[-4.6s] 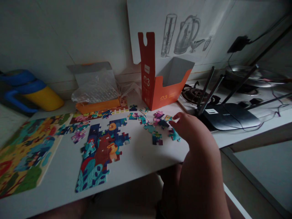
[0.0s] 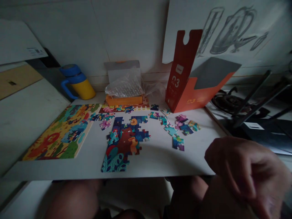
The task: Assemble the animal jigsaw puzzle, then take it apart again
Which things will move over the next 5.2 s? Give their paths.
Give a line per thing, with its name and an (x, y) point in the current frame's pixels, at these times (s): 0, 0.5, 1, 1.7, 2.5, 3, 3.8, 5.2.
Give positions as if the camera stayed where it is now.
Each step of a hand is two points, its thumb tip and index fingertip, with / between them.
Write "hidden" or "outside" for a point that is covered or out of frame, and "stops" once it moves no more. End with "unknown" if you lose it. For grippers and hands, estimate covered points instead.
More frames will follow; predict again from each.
puzzle piece with yellow plant: (119, 109) (119, 109) (119, 109) (111, 112) (120, 122) (120, 127) (125, 134) (134, 164)
right hand: outside/(247, 196) outside unknown

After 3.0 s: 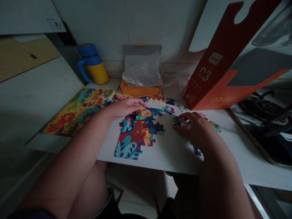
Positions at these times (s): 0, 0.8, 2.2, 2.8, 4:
puzzle piece with yellow plant: (142, 114) (147, 123) (149, 155) (146, 156) (145, 155)
left hand: (144, 109)/(147, 108) (151, 118)/(156, 114) (148, 127)/(151, 124) stops
right hand: (176, 124)/(179, 119) (150, 131)/(149, 119) (156, 161)/(152, 150) (151, 162)/(146, 146) (145, 158)/(142, 148)

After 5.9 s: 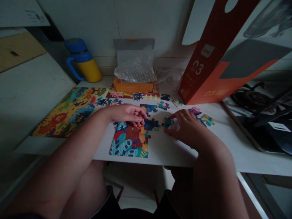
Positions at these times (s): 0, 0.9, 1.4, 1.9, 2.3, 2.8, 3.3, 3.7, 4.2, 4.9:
teal leafy puzzle piece: (167, 123) (167, 124) (168, 124) (153, 139) (153, 138) stops
teal puzzle piece with white rabbit: (181, 132) (181, 132) (181, 132) (181, 132) (181, 132) (181, 132) (181, 132) (188, 136) (178, 137) (165, 138)
left hand: (143, 123)/(146, 120) (143, 122)/(147, 120) (143, 124)/(147, 120) (143, 123)/(146, 120) (143, 124)/(147, 120) (143, 122)/(146, 119) (131, 88)/(128, 95) (132, 88)/(128, 95) (136, 93)/(132, 99) (140, 99)/(135, 103)
right hand: (167, 128)/(170, 119) (168, 130)/(168, 118) (169, 131)/(169, 120) (160, 136)/(155, 131) (159, 134)/(156, 131) (163, 129)/(161, 128) unknown

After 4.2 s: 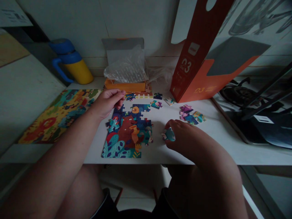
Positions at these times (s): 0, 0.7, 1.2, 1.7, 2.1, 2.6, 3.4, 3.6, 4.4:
teal puzzle piece with dark tabs: (188, 134) (188, 134) (188, 134) (188, 134) (188, 132) (167, 137) (168, 135) (167, 134) (170, 136)
teal puzzle piece with white rabbit: (169, 135) (157, 137) stops
left hand: (126, 93)/(123, 100) (131, 99)/(127, 104) (132, 101)/(128, 105) (133, 102)/(128, 106) stops
right hand: (171, 140)/(167, 131) (161, 143)/(156, 131) (162, 140)/(156, 127) (188, 137)/(198, 133) (187, 136)/(193, 133) (171, 133)/(169, 131) (174, 137)/(178, 138) (173, 137)/(177, 137) (195, 129)/(205, 132)

